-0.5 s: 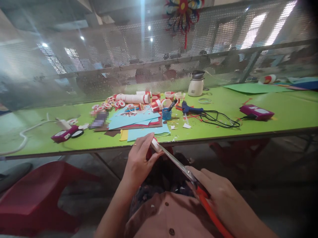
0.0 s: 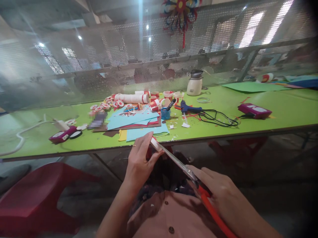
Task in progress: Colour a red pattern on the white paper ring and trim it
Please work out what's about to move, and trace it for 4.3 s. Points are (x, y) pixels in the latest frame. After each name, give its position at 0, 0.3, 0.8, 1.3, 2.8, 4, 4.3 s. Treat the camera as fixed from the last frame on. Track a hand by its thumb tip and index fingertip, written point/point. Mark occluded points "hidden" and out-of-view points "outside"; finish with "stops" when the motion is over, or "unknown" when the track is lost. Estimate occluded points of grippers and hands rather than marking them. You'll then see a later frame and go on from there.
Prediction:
large scissors with red and yellow handles: (195, 179) (195, 179) (195, 178) (195, 178) (193, 174) (198, 173) (203, 175)
right hand: (192, 189)/(184, 172) (194, 190)/(184, 173) (197, 190)/(183, 173) (198, 189)/(186, 179) (194, 189)/(182, 174) (205, 182)/(190, 168) (199, 182)/(193, 185)

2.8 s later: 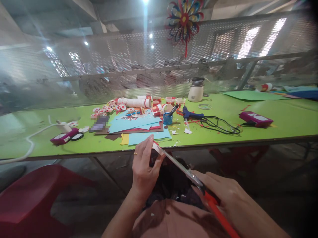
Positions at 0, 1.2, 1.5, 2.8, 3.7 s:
white paper cup ring with red markings: (158, 149) (156, 149) (157, 152) (156, 150) (157, 168)
large scissors with red and yellow handles: (198, 182) (202, 181) (208, 183) (208, 191) (219, 162)
left hand: (160, 154)/(156, 138) (160, 155)/(156, 139) (163, 160)/(158, 140) (162, 160)/(157, 141) (146, 148)/(168, 158)
right hand: (199, 198)/(186, 182) (210, 192)/(194, 176) (204, 191)/(198, 194) (206, 204)/(192, 191) (229, 163)/(207, 151)

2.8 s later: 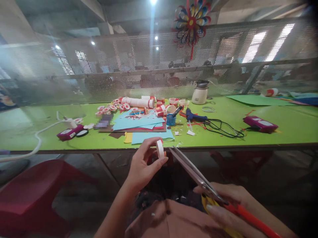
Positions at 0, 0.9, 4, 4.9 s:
white paper cup ring with red markings: (160, 149) (161, 165) (167, 161) (167, 162)
large scissors with red and yellow handles: (211, 191) (221, 164) hidden hidden
left hand: (166, 159)/(161, 140) (151, 146)/(172, 157) (159, 143)/(175, 154) (162, 146)/(174, 160)
right hand: (208, 204)/(194, 191) (232, 165)/(210, 153) unknown

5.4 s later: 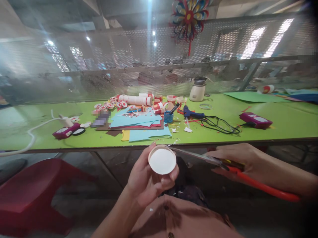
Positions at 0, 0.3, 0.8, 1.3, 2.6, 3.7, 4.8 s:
white paper cup ring with red markings: (162, 160) (161, 160) (165, 160) (174, 162) (164, 147) (156, 141) (157, 145)
large scissors with red and yellow handles: (221, 163) (222, 159) (213, 150) (191, 138) (200, 165) (194, 178) (196, 180)
left hand: (157, 144)/(173, 156) (156, 145)/(174, 155) (156, 146)/(173, 148) (183, 169)/(180, 153) (169, 156)/(164, 136) (158, 148)/(156, 131) (161, 153)/(154, 134)
right hand: (214, 170)/(207, 166) (217, 165)/(205, 160) (207, 159)/(201, 152) (185, 154)/(174, 139) (195, 182)/(188, 161) (191, 187)/(187, 167) (198, 195)/(189, 171)

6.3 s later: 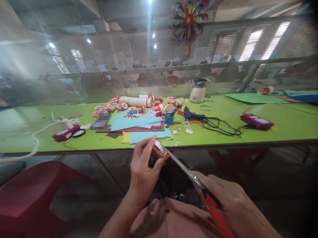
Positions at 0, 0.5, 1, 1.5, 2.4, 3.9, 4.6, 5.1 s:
white paper cup ring with red markings: (159, 148) (157, 147) (156, 146) (156, 146) (147, 136) (156, 108) (152, 107) (151, 107)
large scissors with red and yellow handles: (200, 184) (204, 185) (206, 178) (201, 179) (200, 163) (180, 112) (178, 116) (178, 115)
left hand: (164, 155)/(157, 138) (162, 155)/(154, 138) (163, 154)/(156, 137) (162, 153)/(157, 138) (154, 140)/(145, 127) (163, 109)/(157, 107) (158, 107)/(154, 104) (157, 106)/(154, 105)
right hand: (202, 199)/(190, 182) (201, 192)/(194, 193) (199, 183)/(194, 180) (197, 184)/(192, 180) (199, 172)/(194, 160) (175, 116)/(175, 113) (176, 119)/(173, 116) (176, 119)/(174, 115)

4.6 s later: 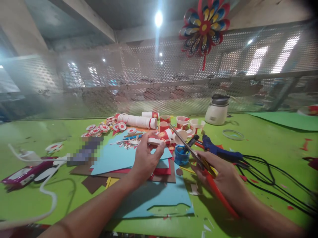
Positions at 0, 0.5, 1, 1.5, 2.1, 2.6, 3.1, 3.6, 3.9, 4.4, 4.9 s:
white paper cup ring with red markings: (155, 141) (154, 141) (153, 141) (144, 135) (141, 140) (159, 149) (165, 155) (167, 155) (165, 155) (163, 155) (163, 157)
large scissors with red and yellow handles: (200, 163) (199, 162) (198, 165) (199, 165) (184, 175) (185, 186) stops
left hand: (164, 142)/(158, 135) (163, 142)/(158, 138) (160, 142)/(158, 138) (151, 132)/(149, 132) (133, 129)/(142, 128) (151, 147)/(157, 131) (158, 154)/(159, 132) (162, 158)/(168, 147) (162, 159)/(165, 143) (157, 149)/(164, 149) (155, 152)/(168, 143)
right hand: (196, 166)/(189, 159) (196, 166)/(191, 156) (195, 167)/(188, 157) (195, 168)/(190, 158) (190, 188)/(180, 171) (191, 175)/(185, 164) (172, 162)/(165, 155) (177, 167)/(171, 161) (184, 160)/(181, 142) (174, 162)/(170, 157) (173, 162)/(167, 156)

